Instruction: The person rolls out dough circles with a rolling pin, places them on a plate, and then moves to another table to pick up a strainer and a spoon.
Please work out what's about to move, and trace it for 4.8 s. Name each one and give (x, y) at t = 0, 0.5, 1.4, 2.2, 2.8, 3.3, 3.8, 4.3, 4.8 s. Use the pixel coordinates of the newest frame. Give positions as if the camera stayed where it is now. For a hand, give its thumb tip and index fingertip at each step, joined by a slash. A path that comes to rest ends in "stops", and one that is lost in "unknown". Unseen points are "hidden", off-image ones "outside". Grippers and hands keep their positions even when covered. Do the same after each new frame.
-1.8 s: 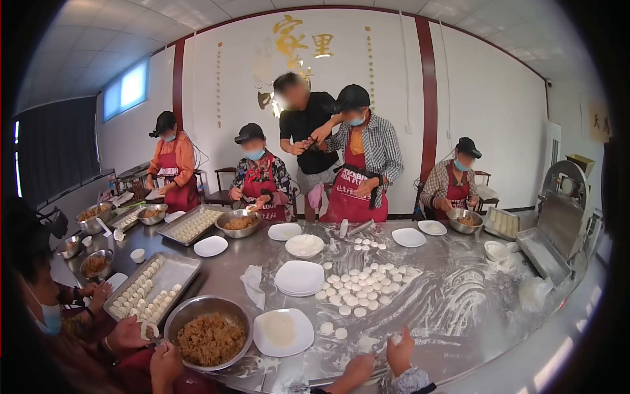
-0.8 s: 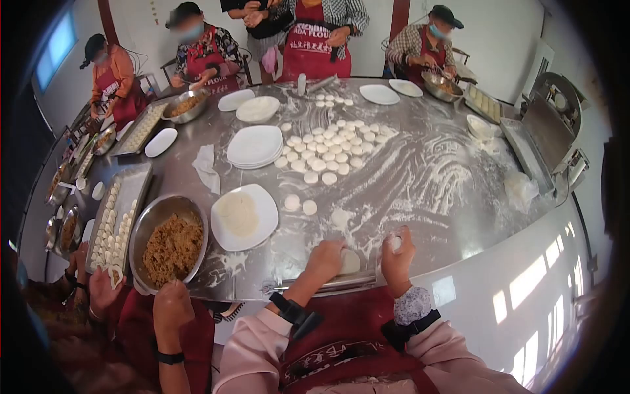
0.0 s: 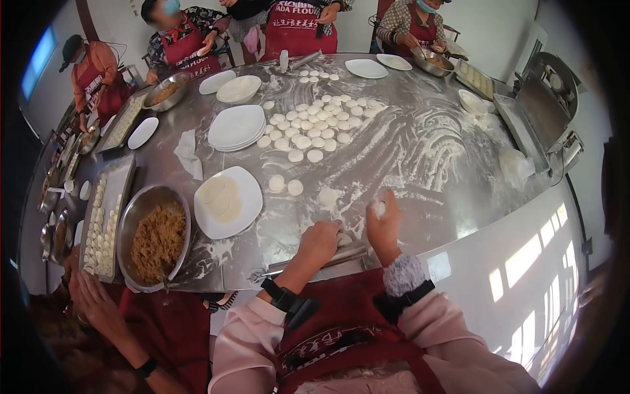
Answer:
steel rolling pin with white handle: (333, 258) (335, 267) (328, 268) (329, 260) (331, 262) (330, 257) (319, 249) (318, 247) (320, 253)
round dough piece: (342, 239) (340, 245) (339, 244) (214, 193) stops
round dough piece: (328, 196) (328, 196) (328, 196) (311, 210) (342, 244) (341, 239) (343, 242) (346, 246) (346, 241)
left hand: (336, 235)/(336, 229) (331, 234)/(332, 229) (335, 242)/(334, 232) (312, 214)/(315, 208) (342, 240)/(339, 236) (338, 236)/(334, 235) (339, 227)/(337, 224) (339, 225)/(339, 221) (340, 222)/(340, 219)
right hand: (371, 201)/(377, 196) (374, 215)/(381, 209) (377, 214)/(381, 213) (374, 208)/(380, 205) (371, 210)/(377, 205) (369, 201)/(375, 198) (358, 184)/(364, 180) (353, 178)/(361, 175) (362, 188)/(368, 186)

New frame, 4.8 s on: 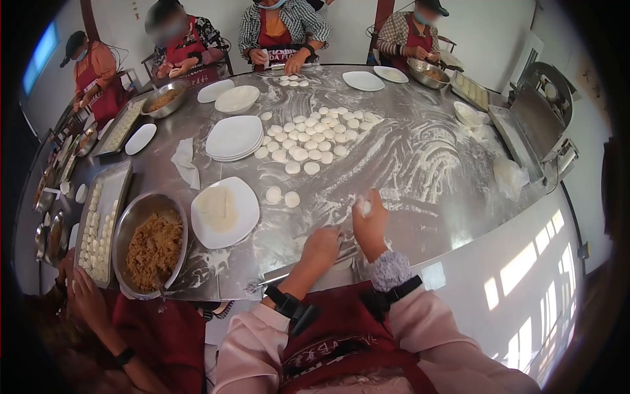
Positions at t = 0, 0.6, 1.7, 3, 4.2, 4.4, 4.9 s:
steel rolling pin with white handle: (317, 264) (328, 278) (315, 263) (320, 267) (327, 270) (323, 272) (332, 282)
round dough piece: (343, 252) (338, 256) (336, 263) (338, 249) (213, 208) stops
round dough piece: (291, 199) (291, 199) (291, 199) (291, 199) (294, 198) (298, 228) (334, 260)
left hand: (337, 234)/(336, 231) (329, 245)/(328, 240) (332, 241)/(332, 236) (329, 244)/(331, 239) (298, 204)/(300, 193) (303, 236)/(302, 231) (331, 255)/(328, 253)
right hand: (359, 201)/(365, 199) (371, 225)/(377, 223) (355, 199)/(363, 194) (364, 211)/(370, 206) (370, 218)/(374, 217) (370, 219)/(375, 218) (379, 234)/(381, 234)

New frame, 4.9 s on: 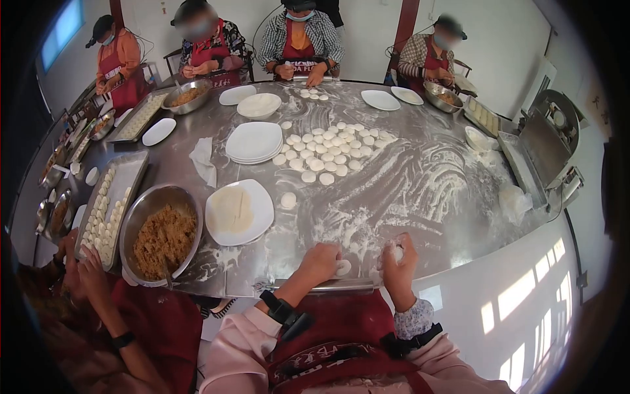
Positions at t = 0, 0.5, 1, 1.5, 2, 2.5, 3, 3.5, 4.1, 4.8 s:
steel rolling pin with white handle: (340, 286) (338, 284) (331, 273) (326, 267) (322, 263) (325, 267) (328, 269) (333, 275) (336, 284) (323, 267)
round dough piece: (342, 267) (343, 265) (345, 260) (345, 263) (345, 265) (350, 250) (346, 254) (343, 259) (342, 262) (344, 248)
left hand: (340, 261)/(337, 259) (339, 259)/(337, 257) (341, 254)/(340, 254) (342, 248)/(341, 246) (345, 244)/(345, 241) (343, 246)/(344, 242) (338, 245)/(340, 241) stops
right hand: (387, 244)/(389, 244) (383, 242)/(387, 240) (377, 228)/(381, 226) (369, 214)/(375, 209) (366, 208)/(371, 203) (369, 209)/(375, 207) (373, 217)/(380, 213) (376, 229)/(383, 224) (379, 233)/(385, 231) (368, 212)/(375, 208)

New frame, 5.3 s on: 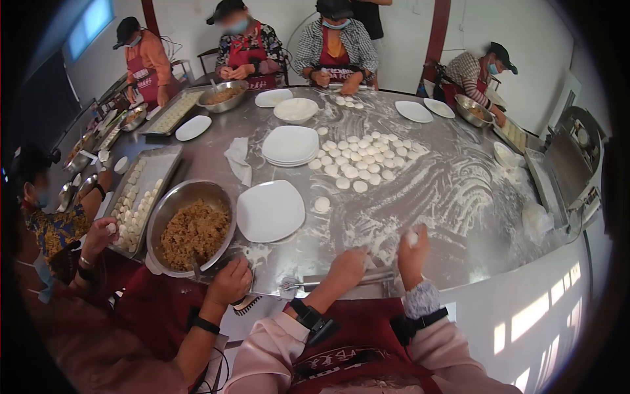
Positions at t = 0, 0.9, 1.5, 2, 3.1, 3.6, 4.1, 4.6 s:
steel rolling pin with white handle: (352, 278) (346, 283) (357, 279) (351, 265) (360, 285) (361, 291) (367, 284) (369, 281)
round dough piece: (334, 239) (264, 207) stops
round dough piece: (322, 205) (324, 228) (372, 262) hidden (370, 269) (368, 272) (364, 269) (357, 260)
left hand: (364, 257)/(364, 250) (325, 239)/(327, 231) (373, 262)/(370, 258) (374, 250)/(369, 248) (364, 258)/(366, 254) (365, 260)/(364, 257) (363, 263)/(366, 258) (365, 258)/(367, 251)
right hand: (407, 234)/(412, 229) (409, 237)/(414, 235) (405, 232)/(408, 229) (393, 213)/(401, 209) (407, 243)/(414, 238) (409, 253)/(415, 249) (406, 242)/(415, 237) (405, 234)/(413, 230)

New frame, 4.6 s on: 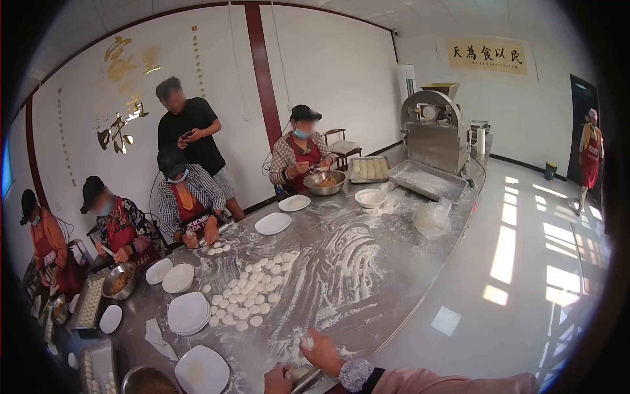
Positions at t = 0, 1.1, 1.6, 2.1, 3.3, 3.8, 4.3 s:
steel rolling pin with white handle: (300, 386) (287, 391) (287, 385) (290, 391) (294, 380) (291, 382) (286, 392)
round dough piece: (293, 372) hidden (305, 367) (306, 370) (188, 360) stops
bunch of small dough rounds: (275, 275) (275, 275) (275, 275) (275, 275) (275, 275) (267, 292) (253, 344)
left hand: (292, 371)/(290, 364) (293, 365)/(294, 362) (290, 367)/(291, 361) (295, 373)/(293, 369) (303, 387)/(291, 370) (304, 386)/(290, 372) (296, 385)/(288, 377)
right hand: (302, 341)/(307, 333) (290, 333)/(294, 320) (294, 335)/(298, 327) (303, 340)/(307, 334) (303, 256)/(305, 256) (269, 284)/(267, 273) (277, 331)/(273, 330)

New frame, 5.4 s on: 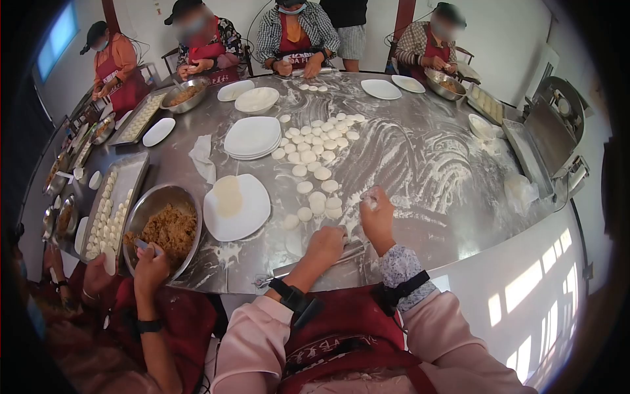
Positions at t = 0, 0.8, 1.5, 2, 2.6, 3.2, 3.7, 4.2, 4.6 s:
steel rolling pin with white handle: (325, 260) (321, 258) (333, 276) (333, 273) (323, 261) (332, 267) (333, 273) (332, 274) (329, 265)
round dough piece: (344, 239) (341, 251) (344, 257) (346, 255) (350, 249) (346, 250) (344, 255) (341, 255) (343, 249)
right hand: (367, 203)/(368, 198) (364, 197)/(367, 193) (378, 223)/(381, 218) (378, 227)/(382, 219) (365, 201)/(370, 195) (375, 219)/(378, 213) (380, 227)/(383, 222) (377, 221)/(381, 216) (372, 213)/(376, 206)

